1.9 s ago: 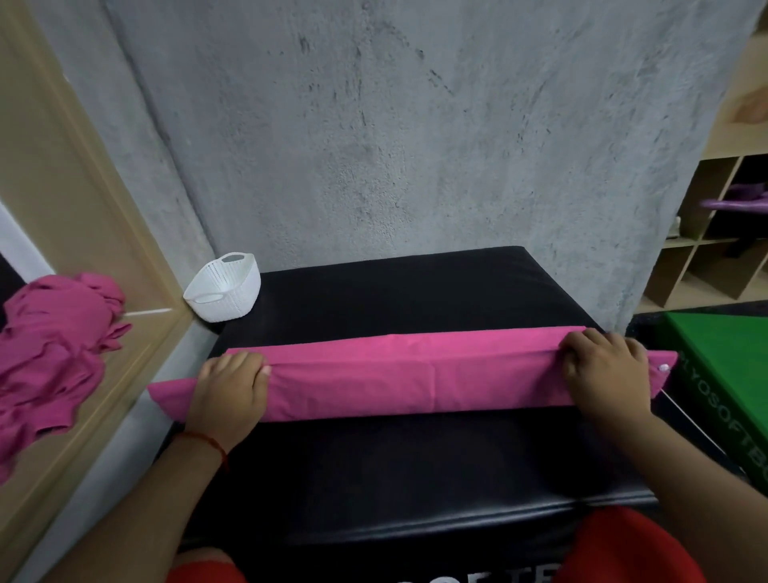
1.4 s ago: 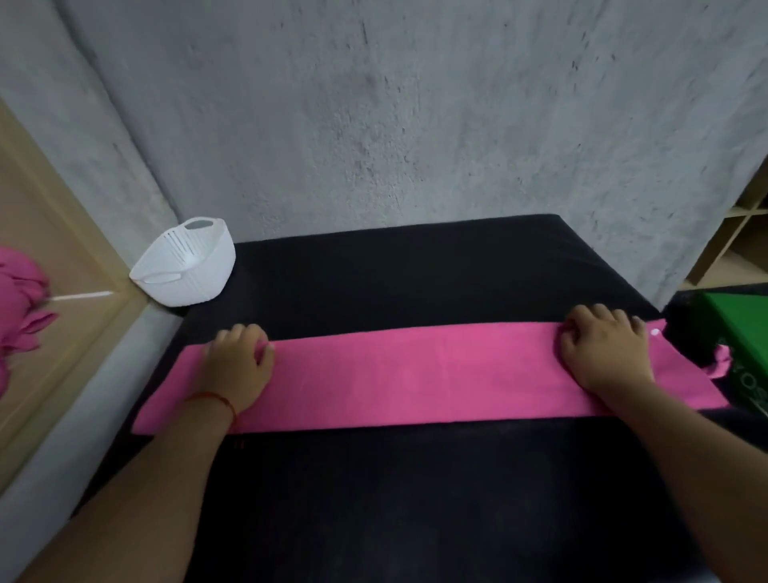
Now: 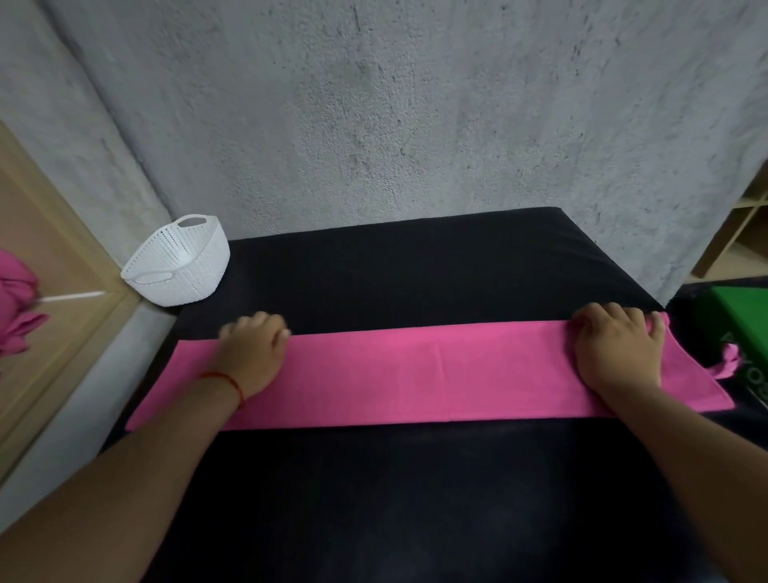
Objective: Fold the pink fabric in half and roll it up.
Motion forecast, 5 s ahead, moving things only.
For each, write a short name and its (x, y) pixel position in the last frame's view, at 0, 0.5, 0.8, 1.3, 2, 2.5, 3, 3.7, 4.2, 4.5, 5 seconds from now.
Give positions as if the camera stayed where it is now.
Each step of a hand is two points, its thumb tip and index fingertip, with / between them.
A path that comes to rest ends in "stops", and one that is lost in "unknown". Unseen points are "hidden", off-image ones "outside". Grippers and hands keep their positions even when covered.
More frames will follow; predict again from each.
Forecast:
pink fabric strip with loop and snap: (427, 374) (427, 374) (422, 375) (425, 374) (413, 375) (408, 375) (413, 375) (413, 374) (422, 374) stops
left hand: (280, 333)/(278, 340) (396, 330)/(401, 330) (388, 327)/(376, 308) (312, 315)/(305, 306) (252, 367)/(252, 337) (205, 356)/(209, 340) (191, 364)/(178, 367) (185, 338)/(178, 353) (238, 341)/(235, 339) (235, 400)/(254, 369) (199, 370)/(219, 339)
right hand: (591, 328)/(582, 321) (524, 330)/(514, 317) (462, 368)/(461, 328) (595, 348)/(604, 313) (478, 358)/(495, 320) stops

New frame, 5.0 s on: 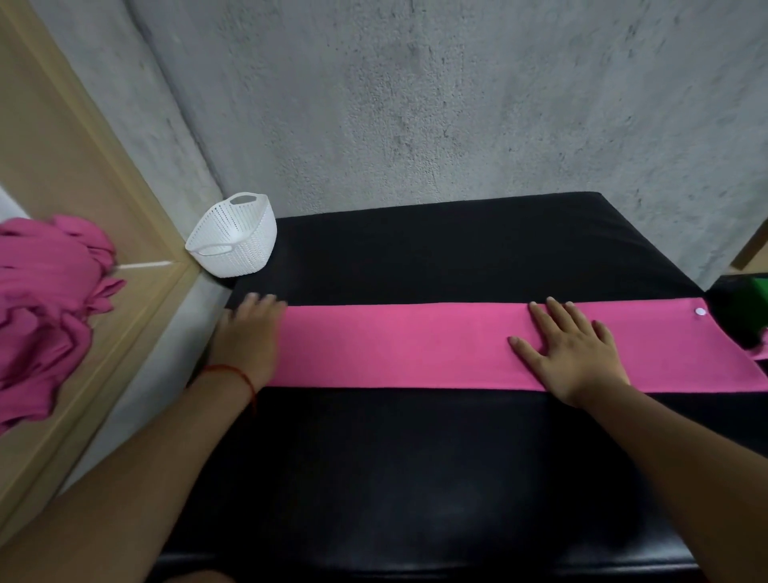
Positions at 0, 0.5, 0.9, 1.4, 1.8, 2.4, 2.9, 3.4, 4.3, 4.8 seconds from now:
pink fabric strip with loop and snap: (468, 345) (459, 347) (462, 345) (471, 345) (478, 345) (483, 347) (492, 346) (444, 345) (428, 348) (450, 340)
left hand: (263, 333)/(278, 307) (293, 321)/(280, 301) (418, 314)/(412, 288) (505, 355)/(480, 311) (509, 356)/(483, 311) (502, 353)/(481, 312) (498, 351)/(479, 312) (443, 327)/(434, 293) (452, 318)/(439, 318) (543, 314)/(511, 259)
right hand: (517, 334)/(536, 299) (516, 335)/(535, 298) (516, 333)/(535, 297) (637, 324)/(658, 294) (707, 345)/(728, 324) (761, 372)/(737, 376) (737, 327)/(729, 309) (483, 361)/(471, 332) (556, 335)/(578, 322) (556, 339)/(565, 328)

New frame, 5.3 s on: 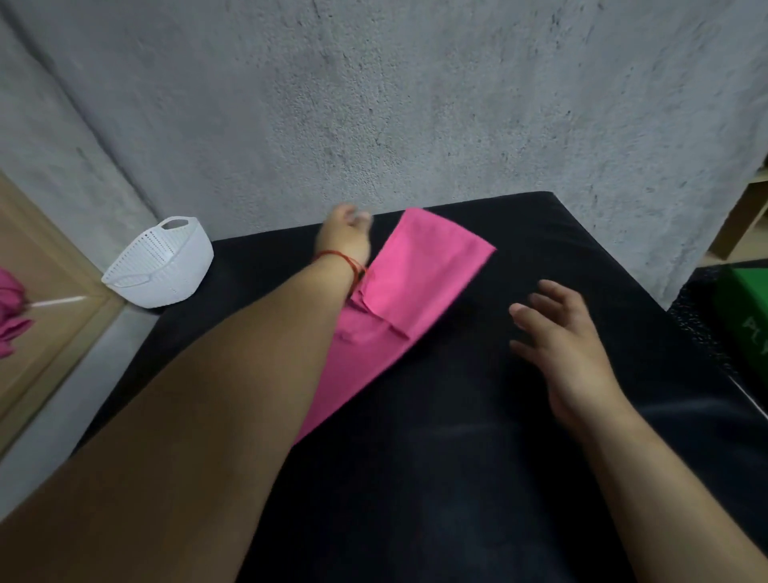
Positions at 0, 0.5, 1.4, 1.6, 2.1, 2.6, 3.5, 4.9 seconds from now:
pink fabric strip with loop and snap: (350, 337) (320, 352) (330, 445) (321, 459) (316, 450) (326, 433) (337, 426) (338, 421)
left hand: (373, 222)/(370, 220) (293, 326)/(272, 344) (274, 582)/(265, 518) outside/(298, 574) outside outside (297, 558)/(286, 560) (291, 547)/(288, 556)
right hand: (515, 307)/(537, 281) (465, 343)/(471, 323) outside/(353, 577) outside outside outside (400, 575)/(381, 563) (387, 564)/(389, 542)

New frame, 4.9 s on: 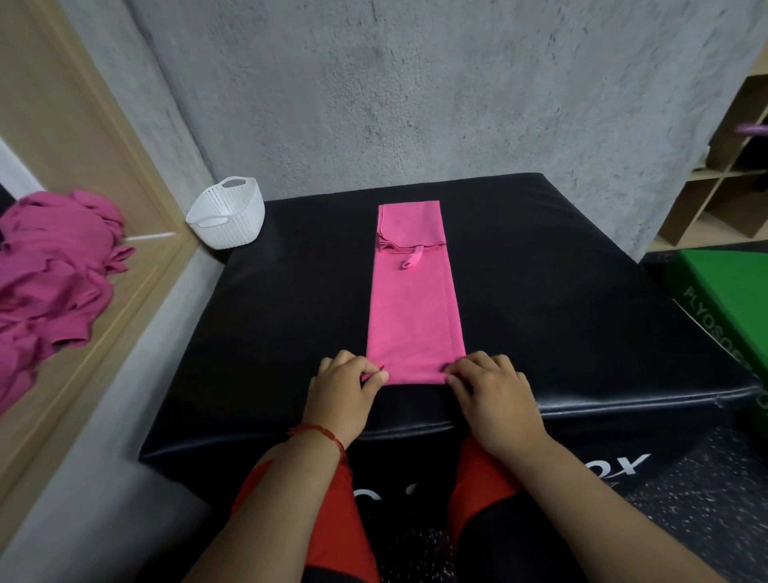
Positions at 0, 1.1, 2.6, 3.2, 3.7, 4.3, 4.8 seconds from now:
left hand: (385, 371)/(380, 380) (394, 379)/(401, 370) (394, 378)/(408, 362) (394, 363)/(393, 352) (394, 360)/(389, 362) (387, 361)/(390, 347) (386, 354)/(374, 356)
right hand: (449, 376)/(446, 371) (452, 391)/(441, 370) (460, 360)/(462, 361) (452, 375)/(453, 346) (458, 359)/(457, 357) (458, 351)/(463, 354) (456, 354)/(459, 349)

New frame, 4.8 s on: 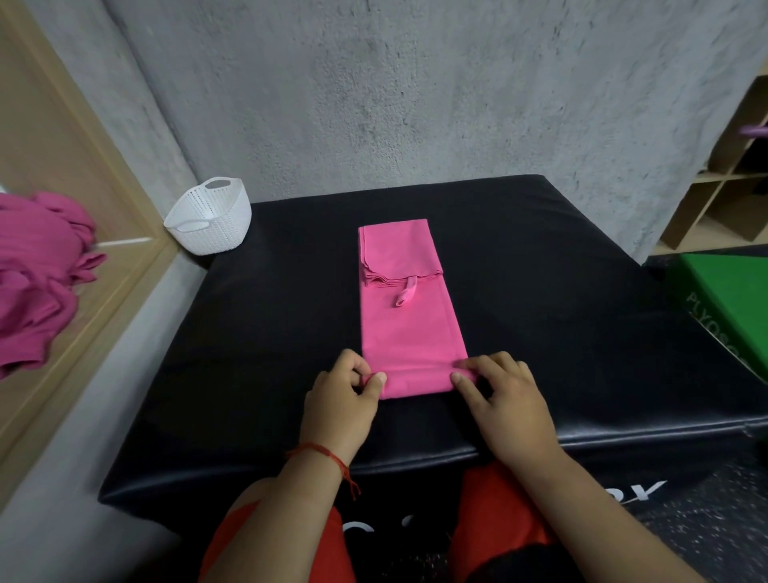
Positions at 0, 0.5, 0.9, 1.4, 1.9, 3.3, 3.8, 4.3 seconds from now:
left hand: (380, 375)/(366, 379) (385, 397)/(388, 375) (383, 364)/(369, 358) (378, 368)/(381, 363) (382, 391)/(391, 359) (388, 393)/(395, 370) (384, 360)/(379, 365) (382, 368)/(392, 362)
right hand: (457, 376)/(461, 369) (453, 371)/(467, 367) (451, 368)/(462, 351) (452, 368)/(466, 358) (453, 365)/(463, 368) (453, 360)/(468, 360) (448, 360)/(460, 344) (449, 359)/(461, 355)

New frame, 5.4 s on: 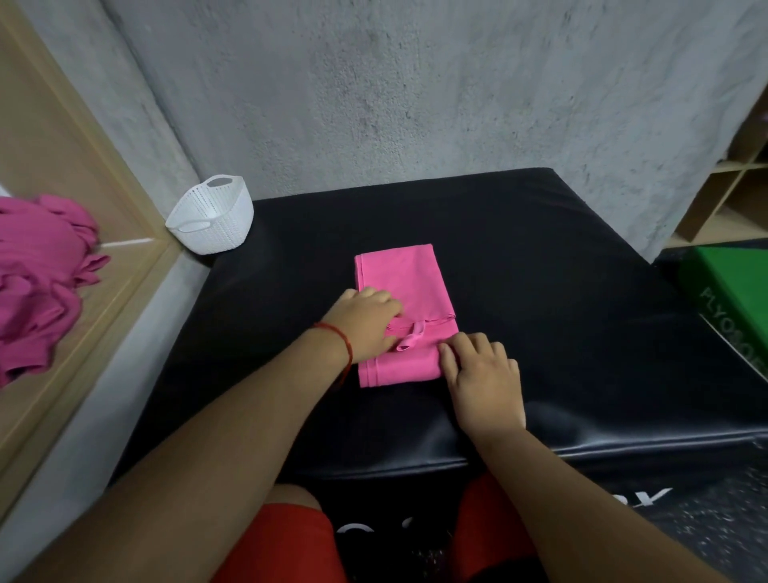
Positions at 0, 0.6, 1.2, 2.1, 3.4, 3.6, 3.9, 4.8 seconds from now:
pink fabric strip with loop and snap: (406, 319) (398, 277) (398, 293) (399, 280) stops
left hand: (398, 335)/(401, 311) (384, 194)/(366, 166) (395, 375)/(396, 348) (377, 316)/(380, 337) (382, 310)/(383, 325) (376, 308)/(374, 331) (397, 322)/(386, 325) (384, 309)/(374, 317)
right hand: (447, 350)/(452, 355) (449, 349)/(452, 356) (446, 346)/(451, 352) (439, 327)/(436, 324) (418, 316)/(430, 314) (417, 317)/(435, 329) (418, 314)/(445, 322) (445, 296)/(454, 320)

